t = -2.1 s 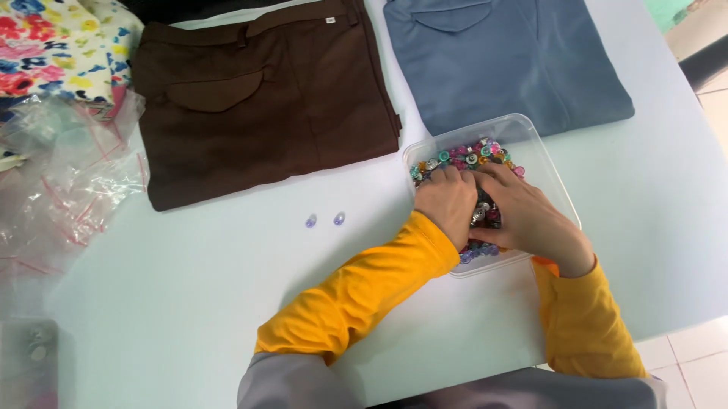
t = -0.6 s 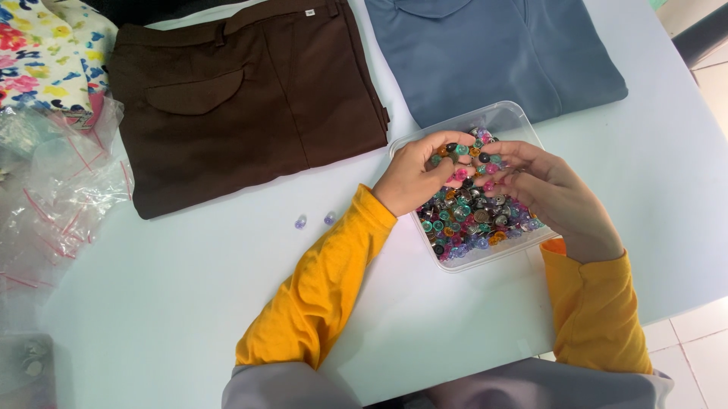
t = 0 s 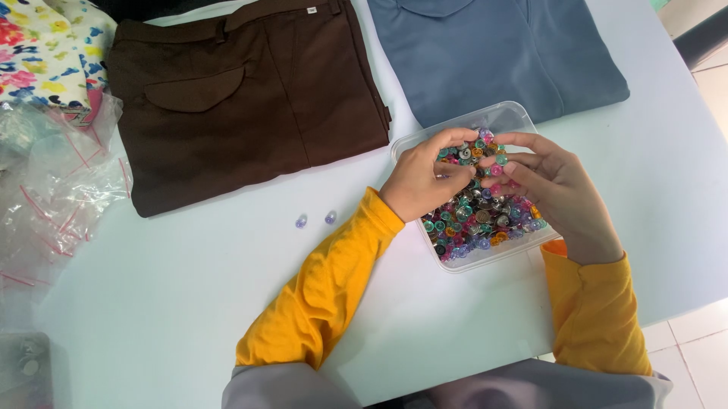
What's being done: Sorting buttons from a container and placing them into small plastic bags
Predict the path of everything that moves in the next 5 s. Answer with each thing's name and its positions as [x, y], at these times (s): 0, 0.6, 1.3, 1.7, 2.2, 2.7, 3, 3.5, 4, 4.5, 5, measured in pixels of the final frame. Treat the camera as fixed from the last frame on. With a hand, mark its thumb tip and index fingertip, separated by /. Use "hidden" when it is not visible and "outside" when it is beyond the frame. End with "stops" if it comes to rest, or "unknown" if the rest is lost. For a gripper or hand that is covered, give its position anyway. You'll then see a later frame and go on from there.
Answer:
translucent purple button: hidden hidden hidden [466, 166] [470, 173] [376, 194] [262, 221] [244, 231] hidden hidden hidden
translucent purple button: hidden hidden hidden hidden hidden [455, 199] [345, 244] hidden hidden hidden [331, 213]
left hand: [464, 169]/[476, 138] [479, 189]/[483, 171] [478, 176]/[470, 173] [469, 177]/[473, 159] [465, 179]/[481, 167] [380, 193]/[386, 181] [272, 224]/[273, 212] [257, 238]/[255, 215] [256, 241]/[258, 223] [249, 242]/[248, 224] [254, 247]/[250, 223]
right hand: [508, 165]/[493, 141] [496, 179]/[480, 148] [496, 170]/[482, 143] [494, 203]/[477, 190] [493, 171]/[487, 167] [465, 195]/[453, 193] [340, 251]/[332, 243] [263, 242]/[261, 232] [291, 227]/[281, 209] [292, 234]/[281, 222] [322, 220]/[313, 200]

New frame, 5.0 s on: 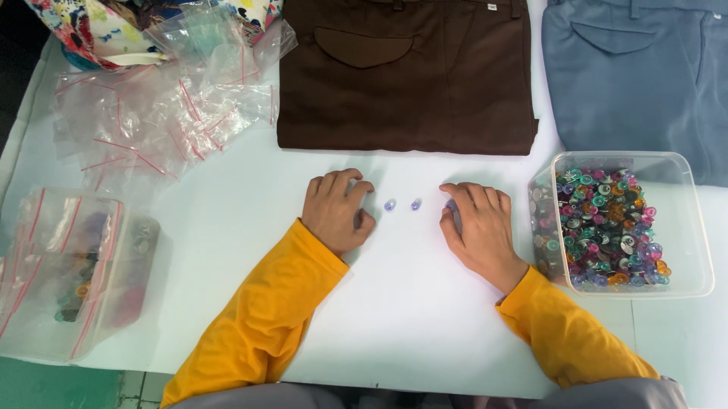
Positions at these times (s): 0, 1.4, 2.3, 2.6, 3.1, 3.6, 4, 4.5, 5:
left hand: [363, 213]/[369, 189] [601, 269]/[610, 252] [573, 243]/[571, 221] [596, 223]/[603, 207] [597, 244]/[625, 202] [571, 239]/[580, 245] [574, 252]/[576, 234] [592, 255]/[582, 243] [593, 247]/[584, 239]
right hand: [445, 209]/[442, 188] [588, 262]/[602, 212] [607, 238]/[600, 219] [638, 228]/[621, 214] [629, 226]/[630, 207] [627, 261]/[608, 238] [618, 248]/[613, 235] [611, 249]/[613, 241] [607, 249]/[613, 239]

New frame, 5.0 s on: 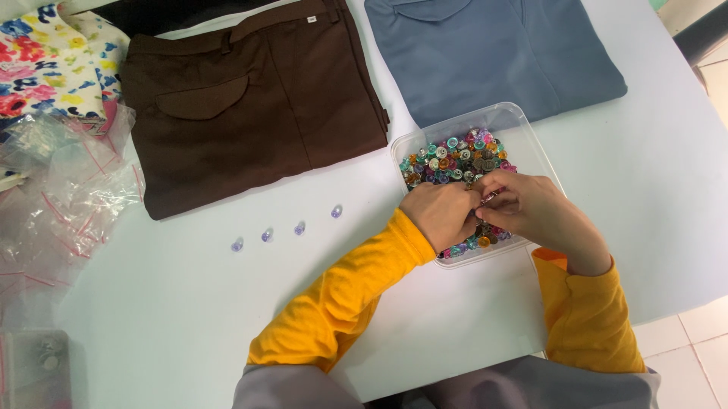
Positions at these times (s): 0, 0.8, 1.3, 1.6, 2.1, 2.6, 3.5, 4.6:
translucent purple button: hidden [292, 237] [293, 257] [295, 255] [299, 252] stops
translucent purple button: hidden [375, 251] [345, 239] stops
left hand: [475, 214]/[468, 208] [300, 243]/[298, 231] [304, 262]/[298, 243] [308, 257]/[307, 250] [323, 269]/[318, 253] [462, 235]/[464, 206] [459, 196]/[459, 167] [476, 201]/[477, 195]
right hand: [480, 215]/[482, 204] [376, 267]/[367, 246] [341, 244]/[334, 235] [339, 245]/[333, 238] [349, 256]/[341, 246] [485, 238]/[472, 194] [486, 196]/[467, 167] [504, 193]/[477, 163]

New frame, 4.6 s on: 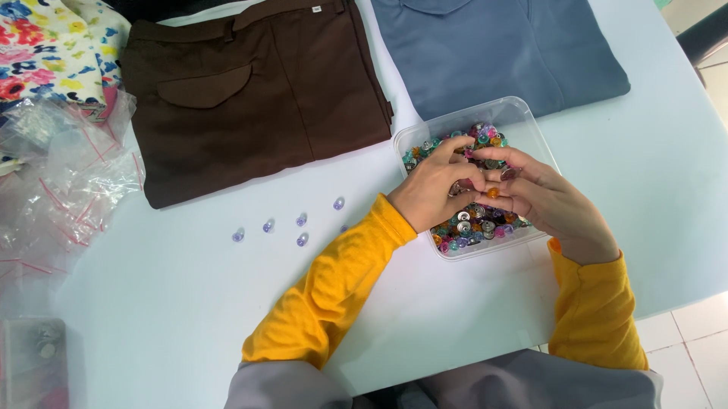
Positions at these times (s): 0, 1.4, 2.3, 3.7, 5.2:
translucent purple button: hidden [365, 210] [242, 262] hidden [241, 257]
translucent purple button: hidden [463, 179] [283, 251] [280, 245] [280, 245]
left hand: [478, 194]/[480, 188] [364, 216]/[373, 204] [244, 271]/[245, 256] [279, 256]/[274, 245] [456, 208]/[462, 161]
right hand: [508, 186]/[480, 156] [460, 194]/[445, 177] [267, 261]/[266, 251] [300, 250]/[297, 238] [475, 235]/[468, 176]

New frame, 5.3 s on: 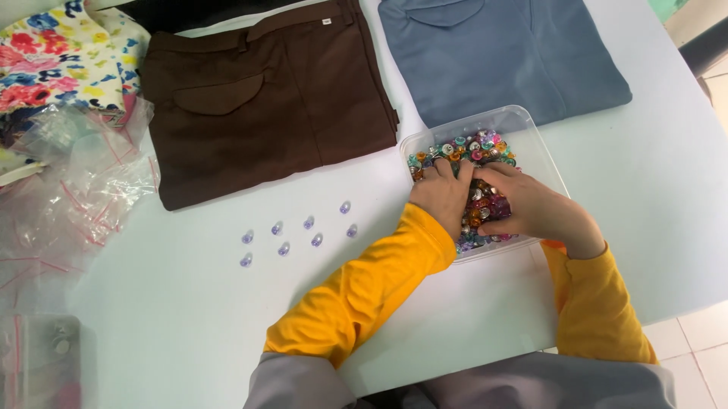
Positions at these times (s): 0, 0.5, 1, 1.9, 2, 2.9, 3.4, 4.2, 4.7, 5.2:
translucent purple button: hidden hidden hidden hidden hidden [474, 183] [399, 180] [204, 279] [210, 273] [203, 271]
translucent purple button: hidden hidden hidden [492, 209] [489, 196] [489, 180] [450, 194] [223, 247] [212, 245] [212, 244]
left hand: [451, 193]/[460, 160] [472, 173]/[472, 155] [472, 201]/[487, 156] [457, 196]/[464, 188] [457, 197]/[462, 192] [470, 189]/[474, 181] [409, 181]/[412, 176] [220, 278]/[216, 270] [227, 271]/[225, 256] [142, 297]/[129, 282]
right hand: [471, 232]/[466, 181] [493, 190]/[485, 163] [497, 172]/[483, 163] [498, 211]/[491, 209] [493, 203]/[483, 195] [492, 185]/[484, 181] [454, 194]/[450, 192] [229, 247]/[224, 244] [219, 247]/[211, 237] [140, 327]/[109, 301]

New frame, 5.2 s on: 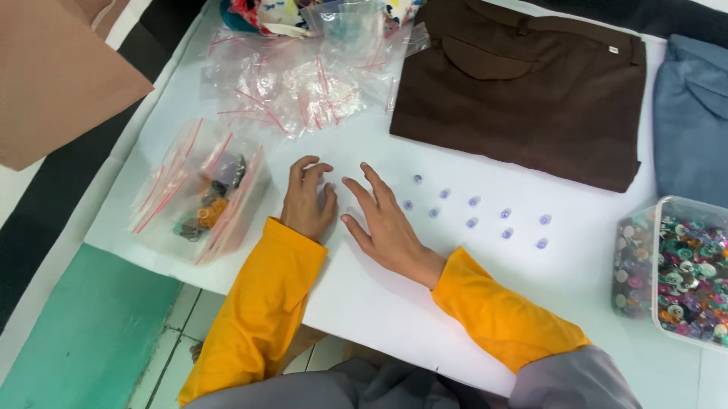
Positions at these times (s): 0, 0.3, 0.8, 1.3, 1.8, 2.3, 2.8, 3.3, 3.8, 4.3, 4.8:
small clear zip bag: hidden hidden hidden hidden [368, 171] [492, 199] [452, 182] [464, 213] [463, 208] [461, 204] [466, 200]
left hand: [327, 189]/[329, 170] [311, 166]/[307, 142] [321, 142]/[318, 120] [324, 140]/[321, 117] [374, 212]/[382, 191] [473, 220]/[483, 213] [447, 181]/[435, 160] [477, 230]/[488, 188] [477, 226]/[481, 183] [473, 219]/[479, 176] [473, 211]/[481, 174]
right hand: [348, 214]/[344, 179] [321, 164]/[323, 132] [331, 137]/[336, 112] [334, 136]/[338, 114] [381, 195]/[361, 165] [498, 219]/[476, 212] [473, 215]/[477, 202] [481, 213]/[496, 184] [472, 216]/[484, 201] [477, 208]/[477, 200] [474, 211]/[485, 197]

